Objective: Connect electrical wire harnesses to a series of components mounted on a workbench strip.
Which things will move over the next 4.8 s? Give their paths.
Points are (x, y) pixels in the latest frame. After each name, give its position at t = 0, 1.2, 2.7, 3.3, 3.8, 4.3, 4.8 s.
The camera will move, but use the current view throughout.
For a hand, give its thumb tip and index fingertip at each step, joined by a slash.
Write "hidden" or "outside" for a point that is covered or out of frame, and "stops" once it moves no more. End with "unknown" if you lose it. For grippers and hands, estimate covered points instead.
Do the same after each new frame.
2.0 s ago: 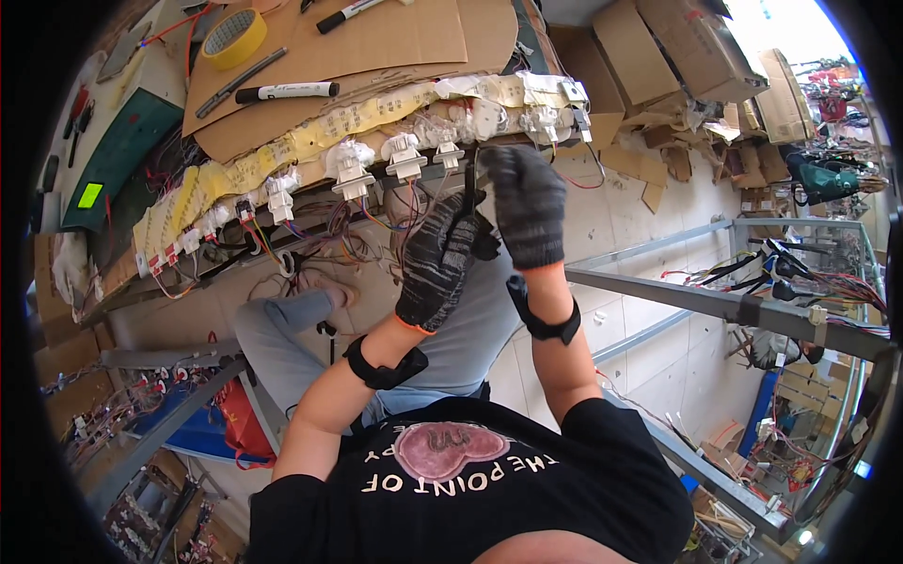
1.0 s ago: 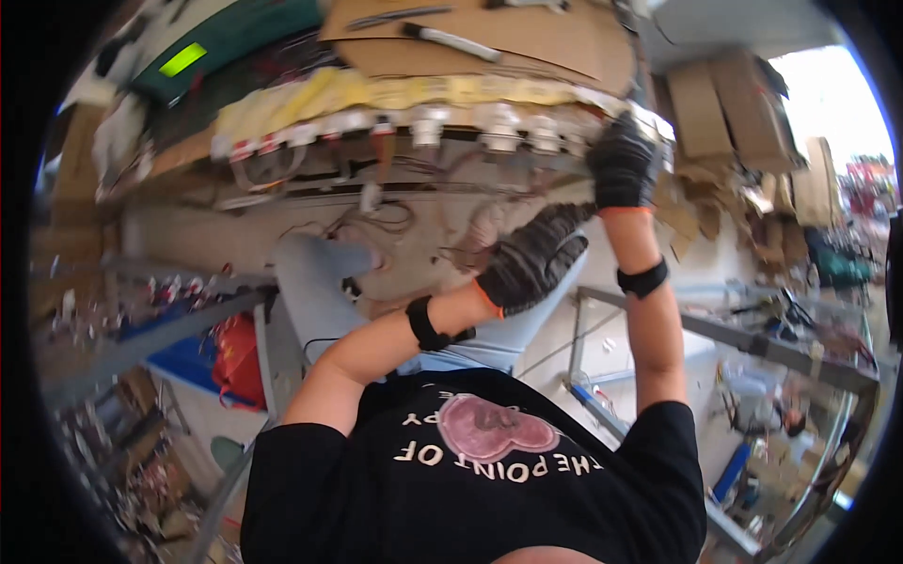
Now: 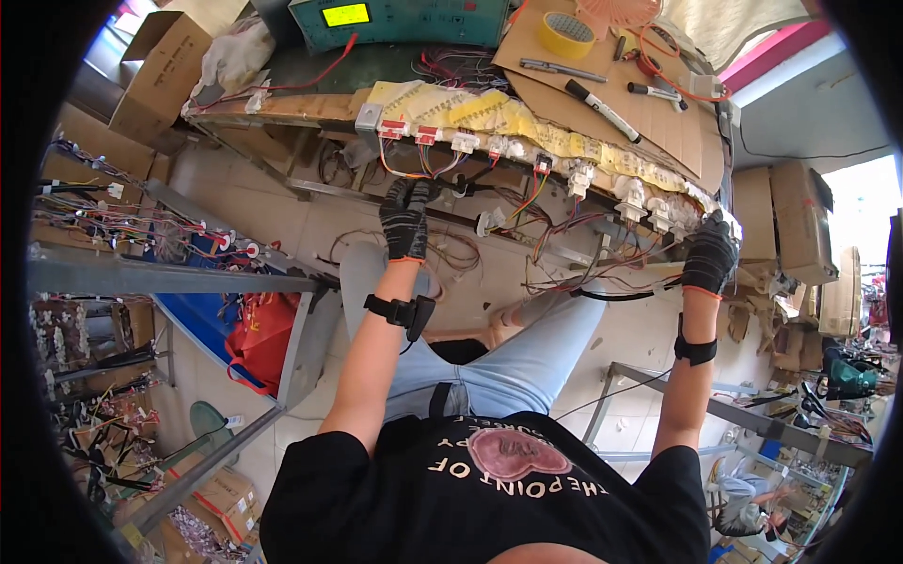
left hand: (427, 192)/(429, 186) (478, 216)/(475, 199) (411, 163)/(417, 160) (418, 158)/(422, 155) (440, 168)/(448, 163) stops
right hand: (710, 224)/(713, 216) (689, 245)/(718, 215) (696, 246)/(719, 213) (702, 245)/(718, 215) (695, 243)/(720, 210) (709, 243)/(719, 214) (708, 243)/(718, 213)

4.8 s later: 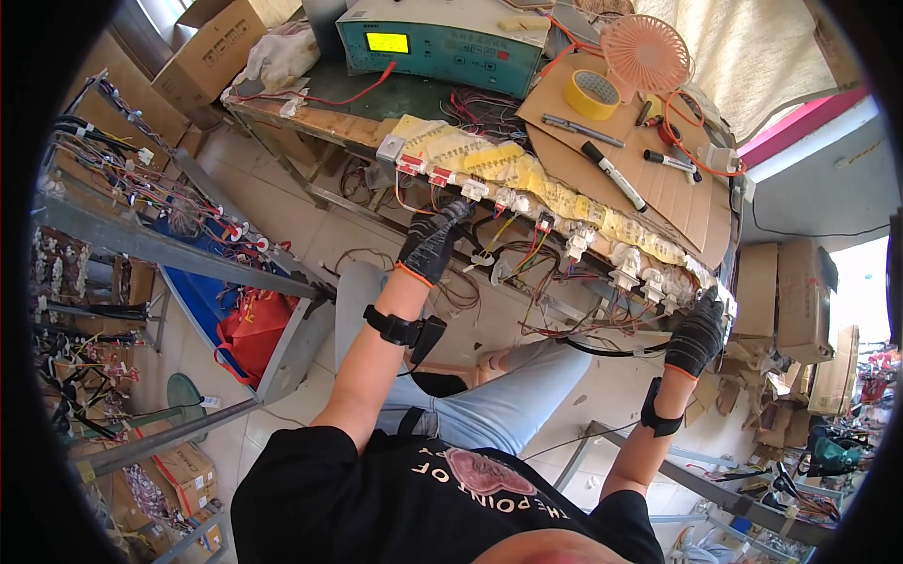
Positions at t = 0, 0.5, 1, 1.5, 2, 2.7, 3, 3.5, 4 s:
multicolored wire harness: (555, 313) (557, 313) (556, 310) (552, 311) (558, 310) (542, 298) (534, 301) (542, 291) (496, 322)
white marker with black cap: (614, 176) (614, 176) (614, 176) (614, 176) (615, 172) (605, 191) (606, 188) (600, 170) (589, 162)
left hand: (458, 204)/(465, 201) (462, 213)/(468, 205) (454, 204)/(459, 200) (460, 207)/(466, 198) (582, 147)/(597, 131) (496, 300)/(501, 281) (511, 251)/(517, 235) (570, 167)/(573, 154) (398, 211)/(404, 199)
right hand: (701, 316)/(717, 288) (678, 318)/(719, 287) (697, 317)/(717, 285) (680, 317)/(719, 290) (687, 303)/(716, 286) (573, 190)/(581, 201) (572, 194)/(581, 204) (546, 253)/(552, 238) (492, 323)/(491, 308)

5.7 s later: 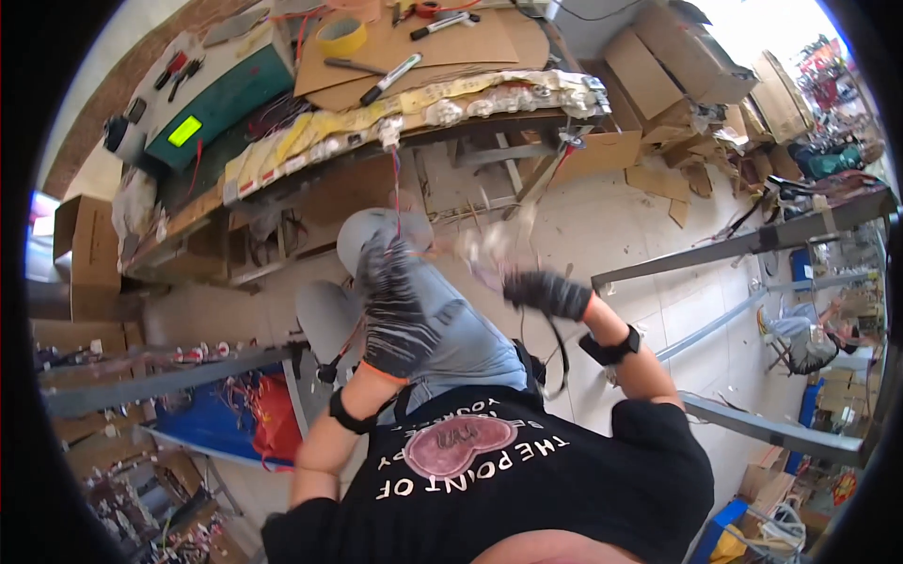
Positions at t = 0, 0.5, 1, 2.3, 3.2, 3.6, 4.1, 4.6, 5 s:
multicolored wire harness: (487, 261) (466, 347) (483, 361) hidden hidden hidden hidden hidden hidden
multicolored wire harness: (343, 256) (343, 256) (343, 256) (343, 256) (337, 287) (331, 284) (310, 267) (449, 270) (455, 261)
left hand: (451, 305)/(403, 247) (389, 419)/(392, 403) (425, 390)/(432, 382) (323, 384)/(311, 378) (375, 293)/(372, 294) (369, 290)/(365, 292) (349, 271)/(349, 278) (413, 332)/(409, 288) (353, 326)/(340, 299)
right hand: (520, 290)/(508, 287) (587, 142)/(596, 142) (536, 354)/(507, 283) (706, 354)/(705, 342) (650, 277)/(652, 275) (666, 306)/(650, 278) (476, 266)/(482, 280) (455, 181)/(423, 197) (656, 197)/(635, 178)

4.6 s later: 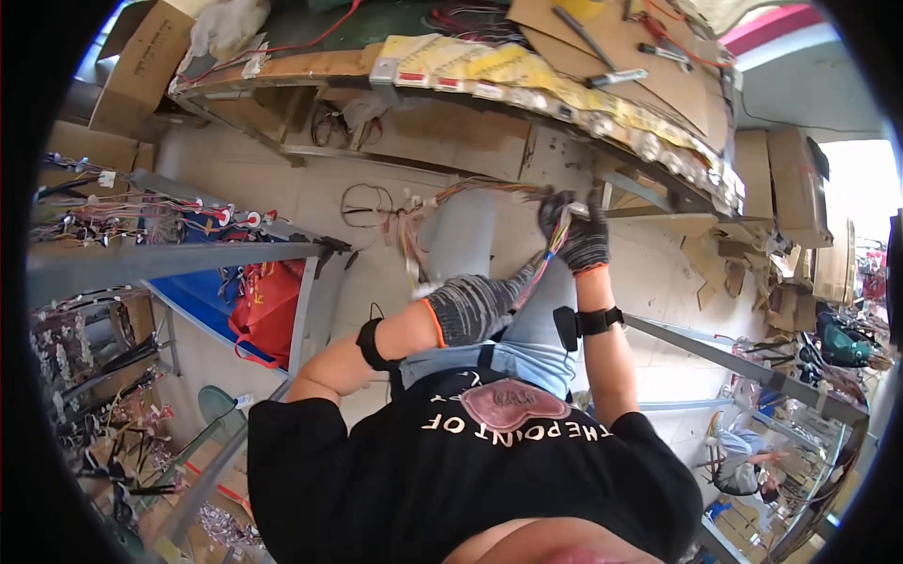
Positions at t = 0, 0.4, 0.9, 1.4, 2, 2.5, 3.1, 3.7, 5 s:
multicolored wire harness: (543, 261) (584, 279) (594, 335) (471, 339) (408, 348) (375, 300) (354, 295) (417, 322) (411, 237)
left hand: (509, 315)/(524, 271) (517, 316)/(511, 280) (398, 257)/(412, 239) (356, 238)/(379, 237) (339, 260)/(359, 249) (319, 236)/(340, 221) (333, 232)/(342, 199) (392, 302)/(387, 264) (413, 271)/(407, 255)
right hand: (601, 193)/(565, 188) (722, 296)/(717, 272) (765, 376)/(764, 365) (612, 372)/(603, 368) (635, 311)/(633, 286) (431, 309)/(416, 261) (377, 294)/(365, 271) (413, 141)/(407, 139) (416, 103)/(409, 104)

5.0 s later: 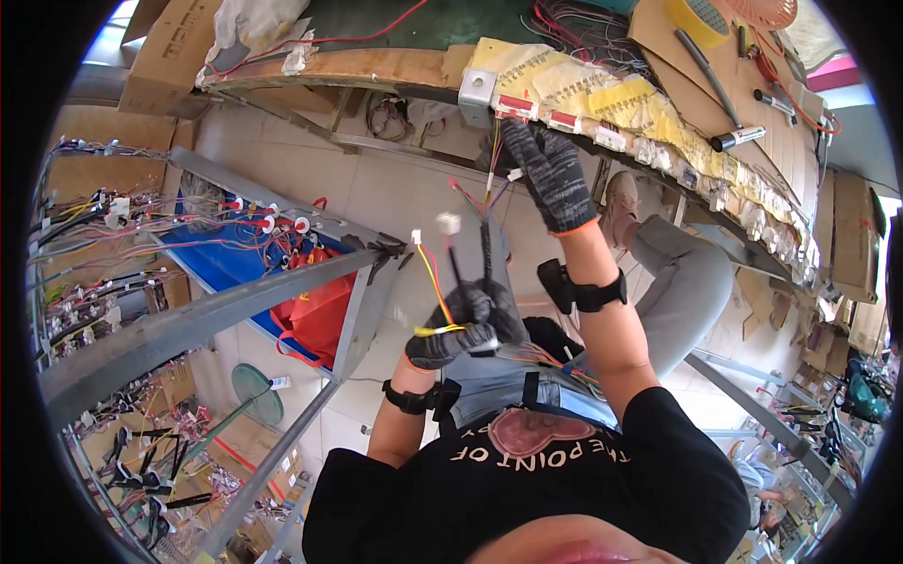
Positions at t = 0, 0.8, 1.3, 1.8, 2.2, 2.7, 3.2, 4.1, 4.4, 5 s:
multicolored wire harness: (515, 345) (516, 361) (516, 343) (519, 330) (518, 332) (527, 330) (558, 340) (577, 342) stops
left hand: (494, 334)/(489, 316) (483, 293)/(508, 261) (495, 276)/(516, 254) (502, 274)/(526, 248) (515, 262)/(524, 242) (528, 265)/(544, 243) (552, 271)/(559, 229) (587, 258)/(586, 223) (586, 260)/(584, 224) (579, 250)/(591, 210)
right hand: (510, 137)/(498, 133) (536, 176)/(542, 170) (548, 151)/(546, 154) (580, 169)/(570, 157) (590, 170)/(582, 160) (592, 160)/(588, 160) (613, 198)/(613, 189) (620, 179)/(609, 179) (617, 179)/(609, 181) (636, 206)/(627, 196)

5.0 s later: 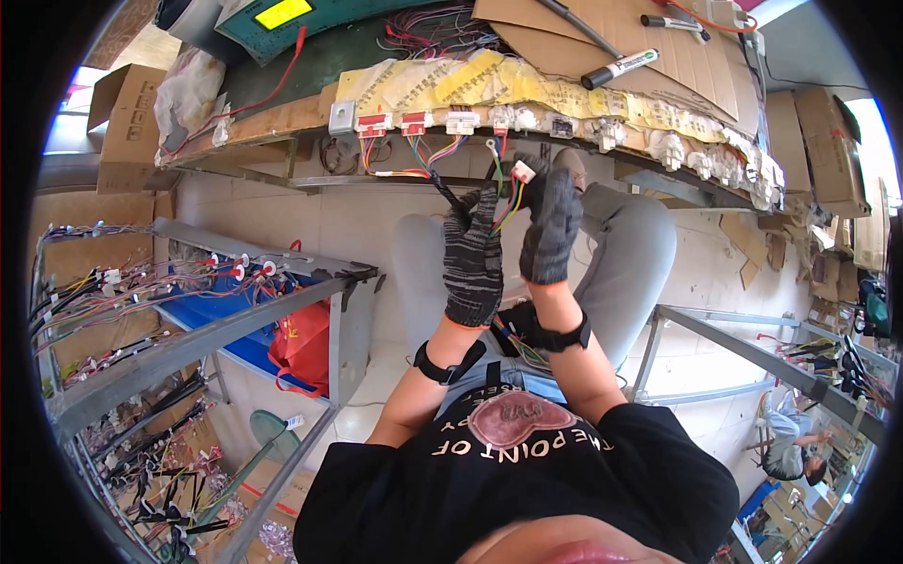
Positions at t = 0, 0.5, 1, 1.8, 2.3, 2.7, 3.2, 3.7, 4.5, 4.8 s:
multicolored wire harness: (505, 324) (492, 288) (497, 288) (557, 291) (572, 266) (617, 304) (606, 288) (596, 279) (649, 259) (655, 256)
left hand: (492, 233)/(490, 191) (545, 303)/(547, 287) (556, 301)/(559, 298) (568, 255)/(568, 232) (562, 314)/(585, 290) (616, 325)/(628, 307) (617, 324)/(608, 316) (569, 274)/(587, 256) (635, 208)/(630, 205) (650, 204)/(646, 200)
right hand: (530, 174)/(521, 167) (564, 159)/(553, 157) (569, 152)/(563, 151) (588, 190)/(568, 180) (609, 169)/(586, 163) (637, 380)/(613, 356) (521, 357)/(512, 342) (657, 274)/(660, 270) (681, 205)/(698, 200) (682, 198)/(699, 196)

